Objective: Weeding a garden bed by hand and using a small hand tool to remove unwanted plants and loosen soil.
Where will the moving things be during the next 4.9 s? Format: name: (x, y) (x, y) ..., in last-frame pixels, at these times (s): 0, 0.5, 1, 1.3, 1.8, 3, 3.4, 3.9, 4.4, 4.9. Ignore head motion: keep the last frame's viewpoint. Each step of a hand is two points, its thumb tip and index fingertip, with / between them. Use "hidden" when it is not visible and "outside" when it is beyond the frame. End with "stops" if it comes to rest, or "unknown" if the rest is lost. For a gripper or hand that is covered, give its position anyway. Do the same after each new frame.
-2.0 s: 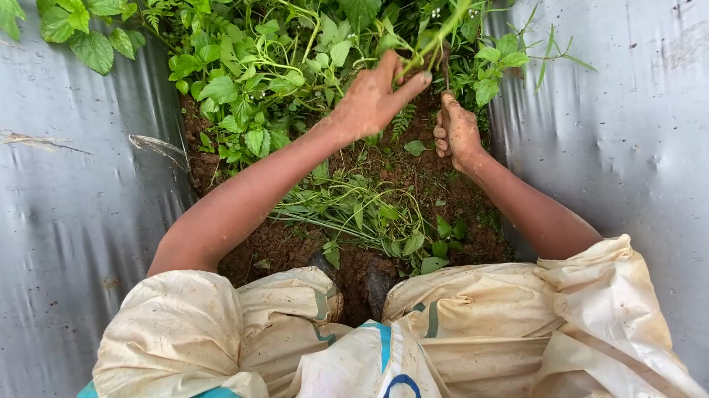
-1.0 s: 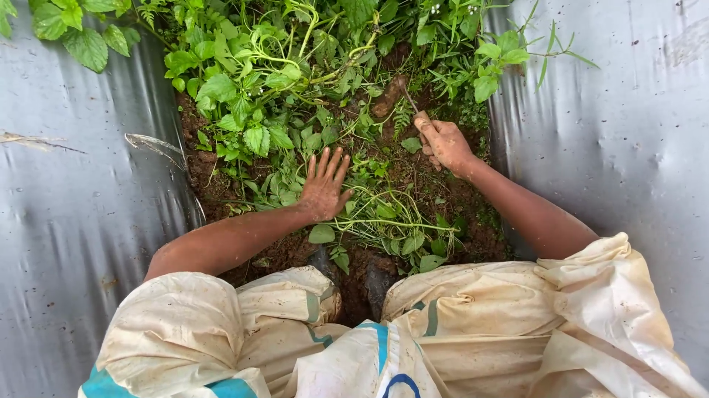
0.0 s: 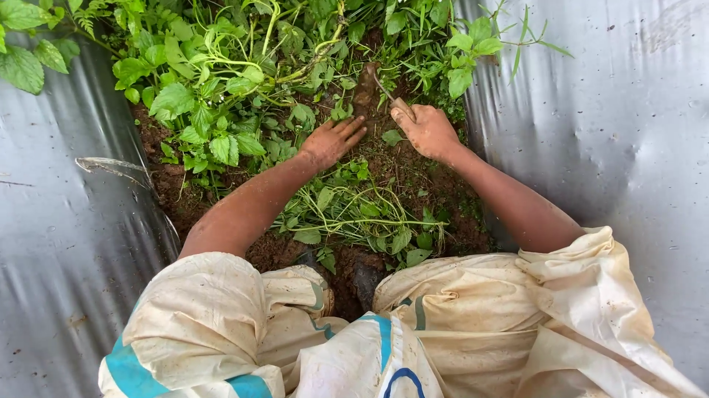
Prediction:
small hand hoe with wooden handle: (382, 88) (377, 93) (372, 131) (373, 130) (376, 125) (376, 115) (369, 123) (339, 126) (314, 121) (297, 135)
left hand: (341, 147)/(363, 129) (344, 171)/(351, 170) (368, 199)/(358, 192) (334, 127)/(336, 134) (357, 155)/(357, 167) (324, 174)/(318, 148) (330, 204)/(323, 188) (292, 192)/(267, 192) (284, 193)/(278, 203) (291, 236)/(285, 236)
right hand: (397, 116)/(409, 131) (392, 118)/(405, 133) (389, 146)/(407, 154) (391, 143)/(407, 150) (392, 140)/(408, 145) (390, 133)/(409, 136) (387, 142)/(407, 140) (353, 142)/(375, 134) (332, 136)/(354, 129) (316, 149)/(336, 138)

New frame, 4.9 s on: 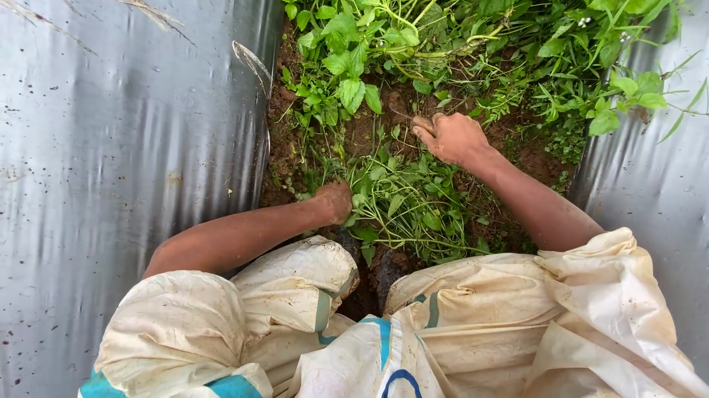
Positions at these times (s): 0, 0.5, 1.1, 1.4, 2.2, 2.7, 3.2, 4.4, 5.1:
small hand hoe with wooden handle: (404, 115) (415, 117) (434, 115) (436, 103) (434, 110) stops
weed sprig with serrated leaves: (347, 88) (347, 88) (395, 118) (418, 126) (373, 155) hidden hidden hidden hidden
small leafy weed clump: hidden hidden hidden hidden (351, 82) (351, 82) (351, 82) (351, 82) (369, 96)
left hand: (344, 205)/(337, 203) (343, 127)/(307, 109) (430, 138)/(427, 159) (437, 155)/(457, 172) (320, 152)/(317, 126) (355, 132)/(353, 131) (410, 173)/(422, 162) (321, 103)/(324, 94) (330, 105)/(332, 104)
right hand: (418, 135)/(437, 134) (431, 136)/(447, 141) (441, 128)/(454, 136) (445, 123)/(457, 135) (451, 134)/(460, 143) stops

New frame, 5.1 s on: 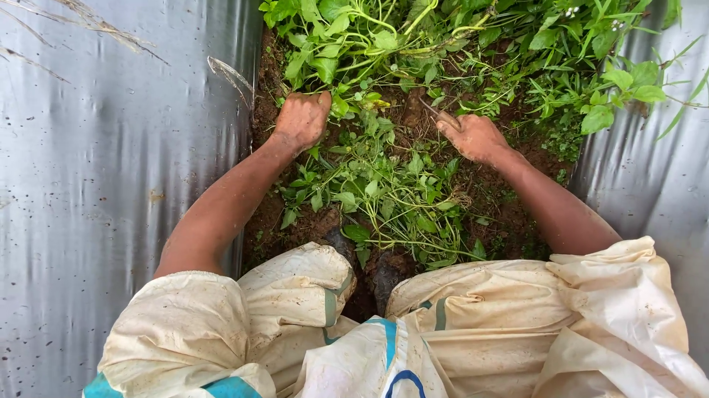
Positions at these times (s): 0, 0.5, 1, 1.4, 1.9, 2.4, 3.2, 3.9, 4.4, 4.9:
small hand hoe with wooden handle: (429, 107) (431, 110) (431, 111) (434, 109) (433, 108) (433, 109) (310, 15) (318, 57) (341, 35) (374, 35)
small leafy weed clump: (349, 102) (449, 173) (433, 198) (433, 198) hidden hidden hidden hidden hidden hidden
leafy weed bunch with pale curved stems: (363, 31) (363, 31) (363, 31) (363, 31) (346, 47) (353, 56) (342, 93) (356, 91) (342, 108) (345, 110)
left hand: (319, 110)/(320, 109) (415, 170)/(423, 165) (391, 216)/(428, 206) (310, 106)/(299, 56) (323, 94)/(311, 88) (337, 113)/(327, 95) (370, 163)/(348, 153) (361, 172)/(358, 160) (364, 175)/(355, 166) (366, 177)/(365, 166)
right hand: (444, 127)/(457, 140) (447, 129)/(460, 137) (447, 129)/(458, 134) (444, 126)/(465, 139) (444, 126)/(465, 140) (453, 128)/(468, 135) (328, 61)/(343, 72) (335, 99)/(339, 106) (342, 81)/(341, 92) (354, 79)/(351, 92)

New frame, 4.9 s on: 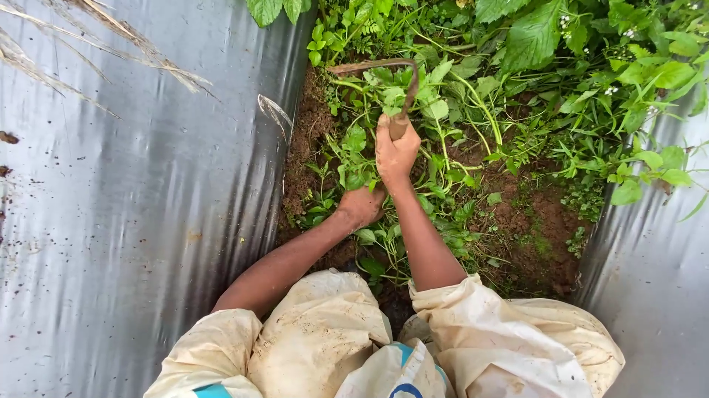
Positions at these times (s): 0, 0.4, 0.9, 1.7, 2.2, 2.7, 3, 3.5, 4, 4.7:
small hand hoe with wooden handle: (410, 80) (394, 68) (437, 64) (477, 48) (708, 99) (490, 72) (433, 119) (489, 100) stops
leafy weed bunch with pale curved stems: (366, 142) (371, 134) (371, 132) (388, 140) (422, 161) (432, 204) stops
left hand: (377, 207)/(378, 196) (383, 211)/(382, 198) (391, 219)/(390, 202) (442, 227)/(421, 229) (432, 188)/(445, 206) (382, 207)/(365, 193) (360, 162)/(348, 123) (382, 166)/(394, 151) (373, 209)/(373, 211) (375, 208)/(386, 208)
right hand: (384, 118)/(380, 129) (387, 117)/(387, 129) (399, 111)/(398, 121) (445, 99)/(451, 116) (625, 116)/(621, 123) (478, 134)/(484, 151) (449, 151)/(452, 150) (473, 137)/(478, 139) (471, 137)/(477, 138) (465, 139)/(477, 141)

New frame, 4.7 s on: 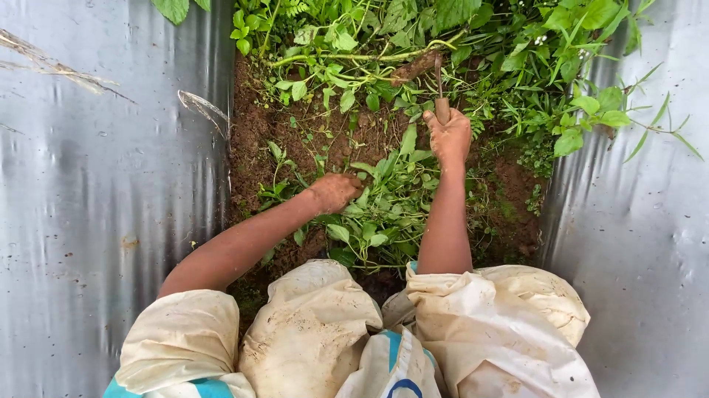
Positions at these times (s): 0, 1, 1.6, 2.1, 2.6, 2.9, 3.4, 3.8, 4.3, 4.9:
small hand hoe with wooden handle: (438, 75) (440, 77) (435, 79) (425, 85) (422, 91) (418, 91) (414, 92) stops
left hand: (345, 197)/(356, 196) (310, 133)/(315, 123) (348, 163)/(352, 160) (359, 175)/(356, 160) (304, 189)/(286, 178) (286, 217)/(276, 201) (349, 218)/(346, 225) (354, 219)/(353, 214) (277, 157)/(276, 159) (307, 69)/(269, 36)
right hand: (421, 115)/(434, 116) (422, 117)/(431, 118) (419, 115)/(427, 117) (411, 117)/(418, 122) (408, 119)/(413, 128) (402, 119)/(409, 128) (403, 118)/(407, 126) (402, 122)/(407, 128) stops

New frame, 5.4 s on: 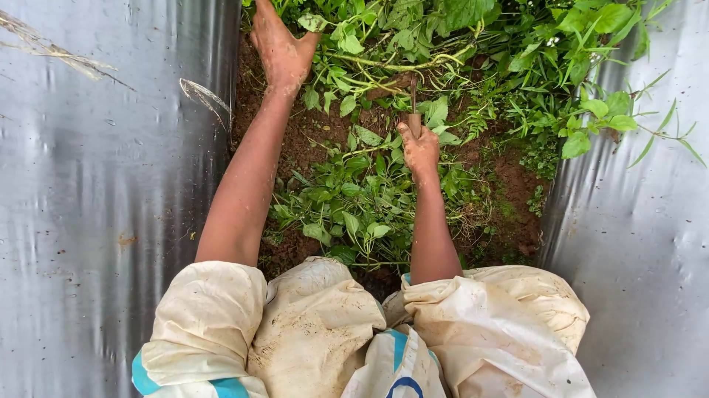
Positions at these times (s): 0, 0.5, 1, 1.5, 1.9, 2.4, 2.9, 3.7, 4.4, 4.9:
small hand hoe with wooden handle: (413, 96) (430, 103) (464, 103) (485, 74) (362, 32) (402, 54) (319, 55) (387, 52) (422, 29) (311, 60)
long thick-stemmed weed: (374, 64) (369, 88) (371, 111) (360, 143) (334, 143) (333, 145) (344, 148) (332, 150) (337, 151) (328, 157)
left hand: (318, 36)/outside (348, 100)/(307, 74) (310, 108)/(302, 103) (311, 128)/(310, 120) (312, 133)/(313, 128) (314, 129)/(317, 123) stops
right hand: (400, 127)/(405, 129) (415, 132)/(416, 139) (468, 153)/(484, 167) (466, 110)/(454, 127) (359, 57)/(344, 78) (370, 62)/(353, 74) (337, 70)/(330, 90) (360, 76)/(355, 84) (385, 58)/(377, 63) (319, 93)/(320, 106)

